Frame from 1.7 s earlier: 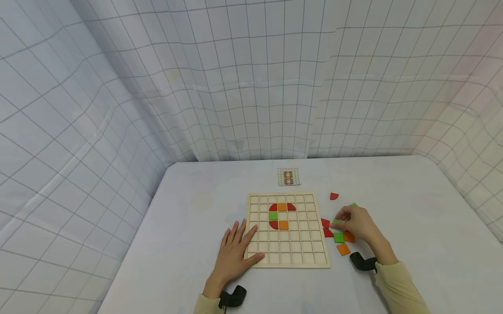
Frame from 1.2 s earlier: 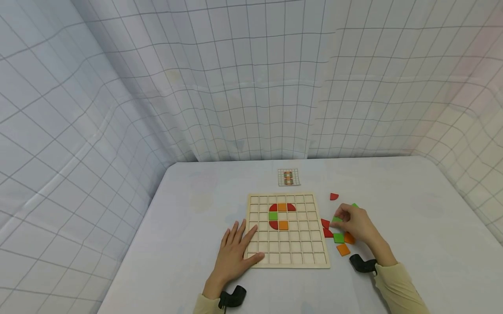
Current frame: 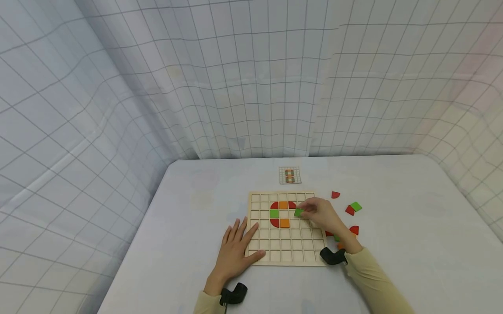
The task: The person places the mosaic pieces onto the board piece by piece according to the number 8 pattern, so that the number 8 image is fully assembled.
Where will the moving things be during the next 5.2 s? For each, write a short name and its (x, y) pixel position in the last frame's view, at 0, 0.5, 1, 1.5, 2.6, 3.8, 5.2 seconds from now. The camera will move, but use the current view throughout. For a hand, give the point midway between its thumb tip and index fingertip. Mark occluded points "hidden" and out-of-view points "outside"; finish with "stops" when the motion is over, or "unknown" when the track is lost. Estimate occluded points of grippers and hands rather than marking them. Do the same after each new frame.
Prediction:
red quarter-circle tile: hidden hidden hidden hidden (330, 217) (295, 220) (294, 223)
right hand: (291, 211) (286, 212) (286, 212) (302, 207) (321, 219) (287, 221) (308, 208)

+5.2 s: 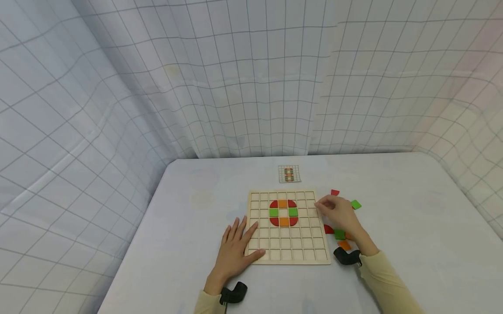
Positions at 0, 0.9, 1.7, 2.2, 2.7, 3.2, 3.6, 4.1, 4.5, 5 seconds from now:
red quarter-circle tile: hidden (347, 207) (312, 210) (284, 223) (275, 232) stops
right hand: (308, 206) (334, 209) (303, 211) (277, 223) (267, 230) (267, 232) (270, 235) (291, 222) (323, 222) (338, 234)

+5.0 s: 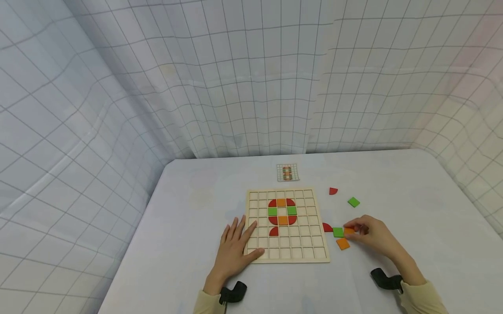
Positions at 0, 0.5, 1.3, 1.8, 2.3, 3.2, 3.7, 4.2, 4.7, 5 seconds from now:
orange square tile: (349, 232) (349, 231) (343, 221) (308, 221) (288, 227) (283, 230) stops
right hand: (336, 232) (337, 232) (329, 223) (299, 221) (280, 226) (276, 231) (298, 227) (315, 226) (317, 228) (319, 225)

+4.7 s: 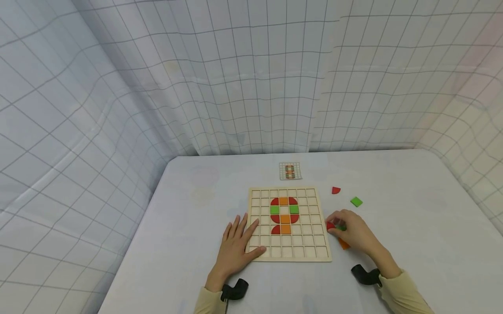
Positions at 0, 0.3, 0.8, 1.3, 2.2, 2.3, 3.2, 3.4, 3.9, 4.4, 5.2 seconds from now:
red quarter-circle tile: (331, 225) (333, 221) (317, 219) (297, 227) stops
green square tile: (343, 228) (343, 228) (343, 228) (343, 228) (343, 228) (343, 228) (344, 232) (344, 231) (345, 232) (345, 231) (285, 240)
right hand: (319, 227) (322, 224) (306, 220) (289, 227) (287, 233) (288, 234) (332, 234) (333, 234) (333, 235) (332, 233) (277, 240)

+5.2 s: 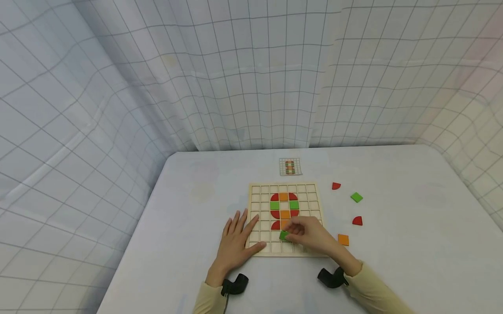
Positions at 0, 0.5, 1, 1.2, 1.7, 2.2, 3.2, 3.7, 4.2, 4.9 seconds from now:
red quarter-circle tile: (358, 222) (358, 222) (358, 222) (358, 222) (358, 222) (358, 222) (356, 219) (340, 222) (289, 244) (276, 249)
right hand: (277, 236) (267, 234) (268, 235) (267, 235) (283, 236) (338, 218) (348, 223) (332, 224) (281, 245) (268, 250)

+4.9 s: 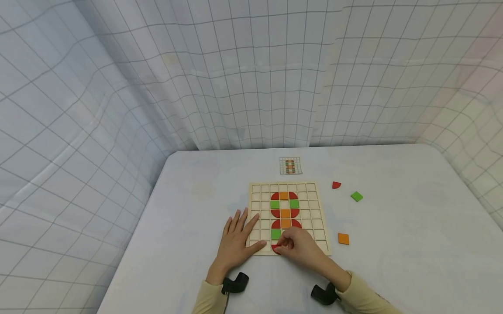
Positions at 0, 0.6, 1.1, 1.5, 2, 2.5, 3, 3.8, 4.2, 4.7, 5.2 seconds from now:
orange square tile: (343, 238) (343, 238) (343, 238) (343, 238) (343, 238) (344, 238) (344, 239) (318, 237) (289, 244) stops
right hand: (268, 248) (268, 248) (268, 246) (268, 247) (270, 248) (315, 236) (336, 241) (311, 239) (282, 244) (280, 245) (289, 239)

